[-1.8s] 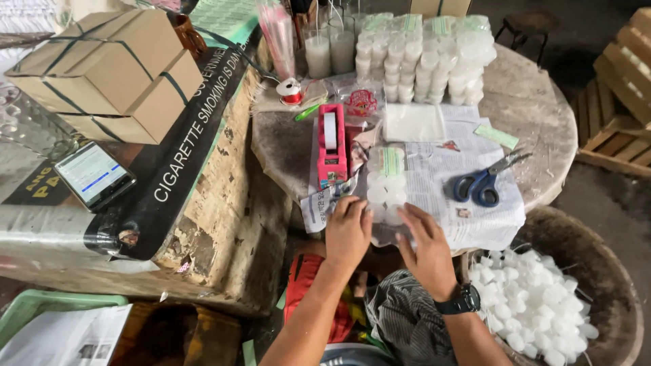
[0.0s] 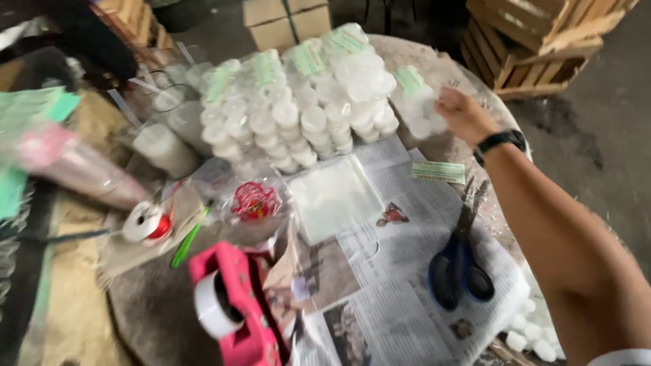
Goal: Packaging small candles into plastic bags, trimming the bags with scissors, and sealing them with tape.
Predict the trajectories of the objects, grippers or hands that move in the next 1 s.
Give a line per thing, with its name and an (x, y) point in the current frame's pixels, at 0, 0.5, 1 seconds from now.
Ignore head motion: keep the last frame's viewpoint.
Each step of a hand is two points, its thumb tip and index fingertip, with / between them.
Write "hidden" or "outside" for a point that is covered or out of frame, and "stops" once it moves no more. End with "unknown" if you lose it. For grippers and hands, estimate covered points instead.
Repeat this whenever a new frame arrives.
clear bag of small white candles with green label: (418, 102) (405, 92) (397, 119)
right hand: (435, 102)/(440, 88) (416, 96)/(418, 81) (508, 197)/(502, 177)

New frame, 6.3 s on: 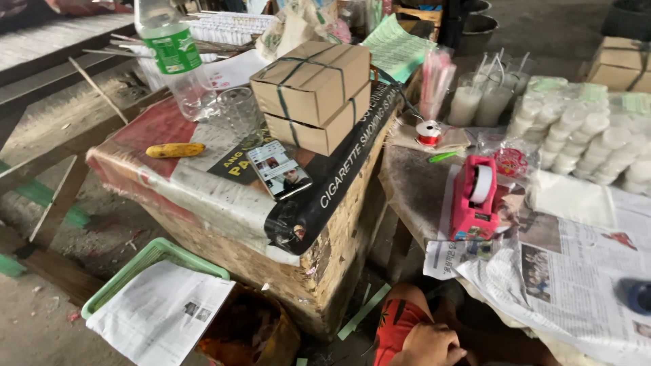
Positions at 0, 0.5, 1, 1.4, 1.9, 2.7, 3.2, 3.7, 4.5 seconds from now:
blue-handled scissors: (641, 297) (641, 297) (641, 297) (641, 297) (641, 297) (641, 297) (641, 297) (641, 297) outside
left hand: (464, 351)/(456, 345) (476, 348)/(469, 347) outside (587, 308)/(579, 306) (628, 309)/(602, 291) (610, 307)/(594, 293) (633, 316)/(609, 300) (641, 319)/(629, 302) outside

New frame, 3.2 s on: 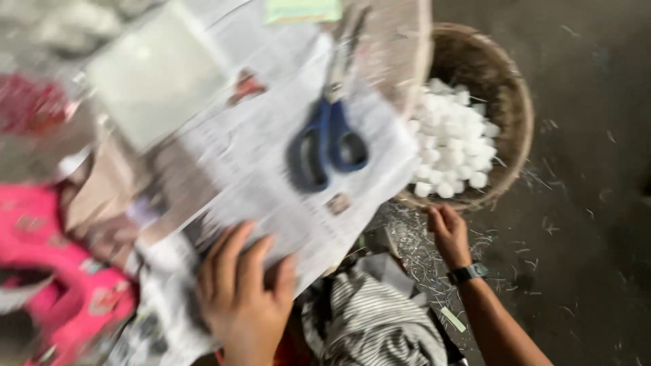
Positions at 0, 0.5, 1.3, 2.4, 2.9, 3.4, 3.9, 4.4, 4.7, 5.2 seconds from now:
blue-handled scissors: (331, 120) (331, 120) (333, 128) (426, 352) outside (452, 363) (463, 362) (464, 358) (459, 357) (447, 361)
small white candle: hidden hidden hidden outside outside (574, 364) (563, 358) (569, 344) (582, 344) (609, 330)
left hand: (290, 258)/(268, 241) (304, 231)/(282, 221) (331, 146)/(326, 109) outside/(418, 334) outside/(479, 347) outside/(454, 360) outside/(447, 341) outside/(443, 339) outside/(441, 339) outside/(434, 350)
right hand: (432, 209)/(426, 216) (448, 200)/(442, 202) (411, 189)/(424, 191) outside/(629, 335) outside/(567, 330) outside/(562, 328) outside/(564, 344) (570, 363)/(575, 323) (572, 365)/(590, 332) (602, 360)/(627, 304)

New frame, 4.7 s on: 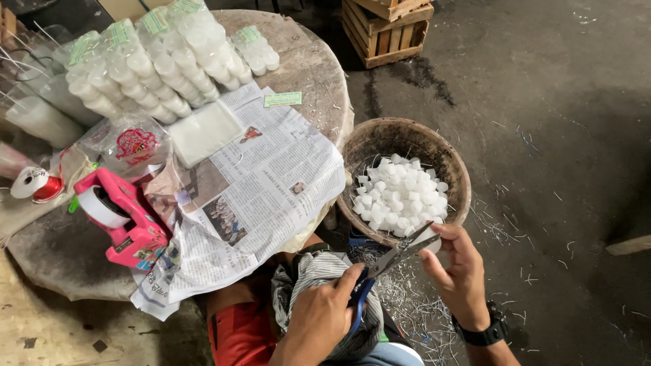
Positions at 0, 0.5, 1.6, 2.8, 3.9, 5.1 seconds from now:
blue-handled scissors: (370, 274) (356, 266) (292, 145) stops
small white candle: (427, 239) (439, 228) (406, 258) hidden (393, 275) (378, 285)
gray striped cloth: (325, 300) (325, 300) (325, 300) (344, 279) (341, 299) (342, 289)
left hand: (352, 305)/(358, 263) (360, 302)/(348, 260) (327, 274)/(304, 276) (382, 293)/(384, 264) (323, 277)/(328, 256) (295, 263)/(310, 252)
right hand: (423, 251)/(432, 233) (437, 244)/(446, 213) (405, 277)/(411, 246) (391, 279)/(388, 252) (393, 296)/(387, 252) (385, 290)/(359, 274)

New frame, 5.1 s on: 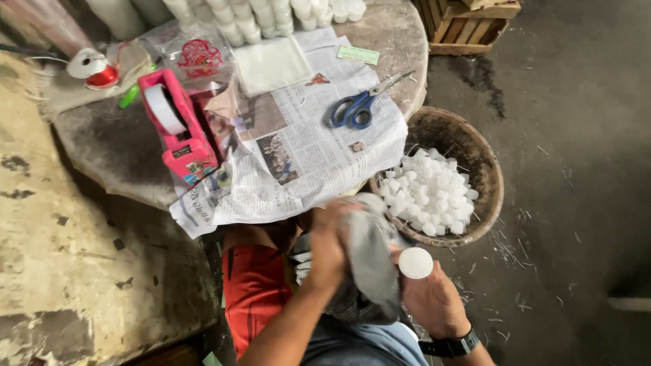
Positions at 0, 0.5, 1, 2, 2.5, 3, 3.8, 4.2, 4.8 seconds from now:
blue-handled scissors: (361, 103) (361, 103) (361, 103) (361, 103) (361, 103) (361, 103) (376, 99) (371, 108) (397, 191)
small white candle: (415, 263) hidden hidden (259, 90) (256, 105) stops
gray striped cloth: (361, 259) (355, 260) (353, 254) (347, 278) stops
left hand: (349, 217)/(365, 212) (382, 262)/(385, 228) (391, 269)/(389, 227) (360, 305)/(385, 287) unknown
right hand: (428, 269)/(399, 247) (407, 262)/(390, 247) (395, 272)/(398, 236) (259, 103)/(261, 82) (331, 119)/(319, 118) (359, 228)/(335, 212) (431, 204)/(434, 197) (426, 202)/(425, 196) (458, 207)/(456, 195)

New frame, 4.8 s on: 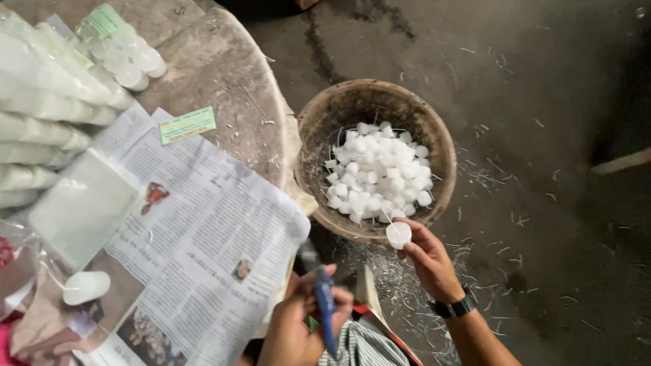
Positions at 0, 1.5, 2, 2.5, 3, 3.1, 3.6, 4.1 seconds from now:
blue-handled scissors: (321, 290) (403, 348) (387, 351) (398, 335) (401, 329) (399, 330) (392, 345) (401, 339)
small white candle: (399, 235) (453, 318) (472, 325) (465, 331) (455, 316) (458, 312) (478, 307) (461, 302)
left hand: (346, 315)/(337, 273) outside/(392, 343) outside/(382, 360) outside/(371, 329) outside/(373, 328) outside/(374, 332) outside/(381, 350) outside/(379, 342)
right hand: (405, 243)/(398, 220) (474, 332)/(448, 285) (502, 333)/(454, 302) (499, 332)/(439, 301) (479, 331)/(448, 294) (480, 332)/(453, 291) (477, 329)/(480, 277) (475, 323)/(462, 275)

